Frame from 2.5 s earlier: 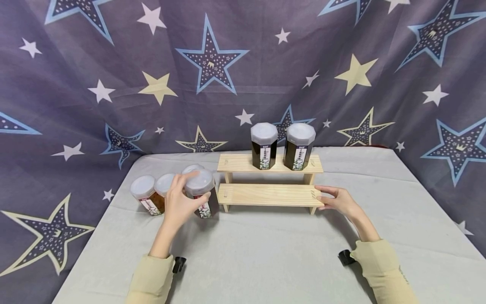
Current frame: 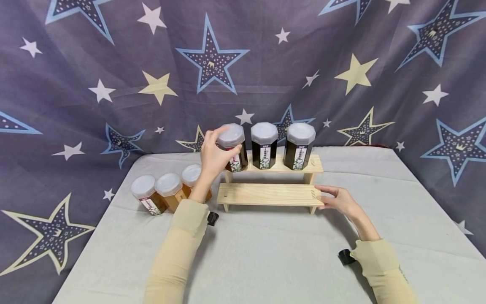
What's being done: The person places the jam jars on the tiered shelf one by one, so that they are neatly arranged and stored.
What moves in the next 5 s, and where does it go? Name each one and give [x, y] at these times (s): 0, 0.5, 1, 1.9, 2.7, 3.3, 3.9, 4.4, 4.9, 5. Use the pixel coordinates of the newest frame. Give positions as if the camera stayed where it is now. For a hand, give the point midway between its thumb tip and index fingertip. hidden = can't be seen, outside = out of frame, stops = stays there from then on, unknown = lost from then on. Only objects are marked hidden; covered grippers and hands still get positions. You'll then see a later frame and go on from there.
left hand: [230, 137] [232, 134] [236, 135] [235, 136] [224, 146] [207, 161] [188, 170] [172, 175] [154, 180] [152, 181]

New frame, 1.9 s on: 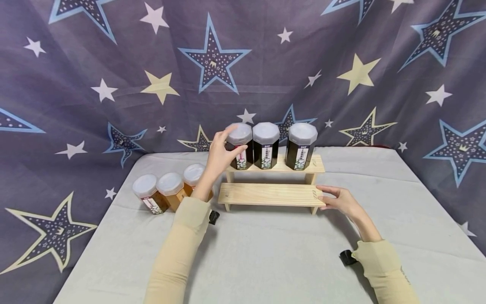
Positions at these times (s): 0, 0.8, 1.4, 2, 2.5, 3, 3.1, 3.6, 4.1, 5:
left hand: [237, 136] [225, 146] [208, 160] [190, 169] [174, 175] [156, 179] [154, 180] [146, 183] stops

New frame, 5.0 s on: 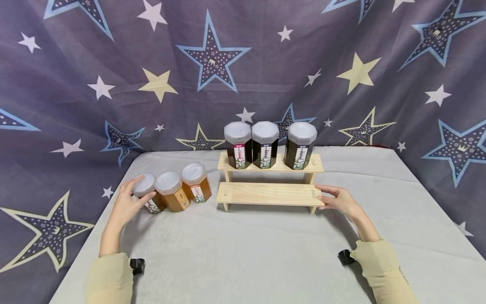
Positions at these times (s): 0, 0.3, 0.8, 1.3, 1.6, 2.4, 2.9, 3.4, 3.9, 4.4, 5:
amber jam jar with pink label: [150, 193] [149, 194] [149, 194] [149, 196] [146, 197] [144, 198] [150, 199] [165, 197] [187, 192] [211, 187] [231, 183]
left hand: [144, 184] [145, 184] [144, 184] [143, 186] [141, 187] [140, 185] [147, 186] [160, 185] [186, 180] [209, 175] [231, 171]

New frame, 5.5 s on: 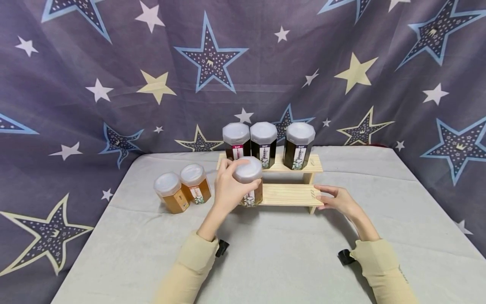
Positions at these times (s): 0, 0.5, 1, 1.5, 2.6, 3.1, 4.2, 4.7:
amber jam jar with pink label: [248, 182] [267, 181] [286, 182] [295, 182] [302, 180] stops
left hand: [249, 171] [268, 171] [287, 173] [296, 172] [304, 172] [304, 173] [278, 176] [254, 174]

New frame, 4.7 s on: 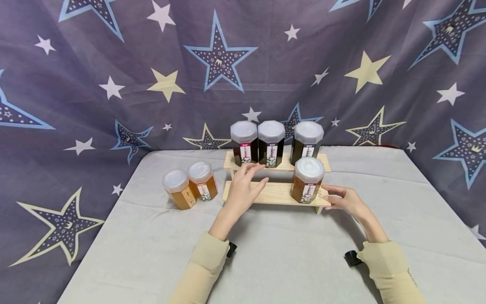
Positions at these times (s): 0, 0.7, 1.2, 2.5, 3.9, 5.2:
light golden jam jar: [179, 189] [179, 189] [179, 189] [181, 189] [179, 192] [212, 184]
left hand: [261, 172] [225, 171] [201, 172] [179, 178] [177, 178] [212, 170]

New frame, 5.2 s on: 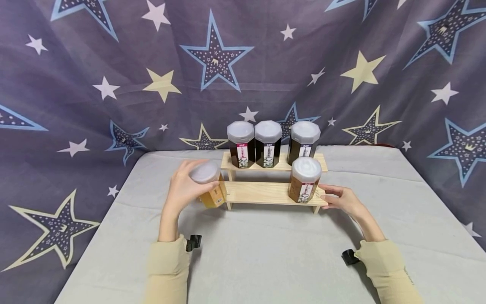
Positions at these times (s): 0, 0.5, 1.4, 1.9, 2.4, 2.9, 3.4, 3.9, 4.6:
light golden jam jar: [209, 185] [234, 179] [265, 179] [273, 180] stops
left hand: [209, 170] [235, 166] [269, 168] [276, 168] [277, 170] [276, 169] [274, 170] [266, 171] [241, 173]

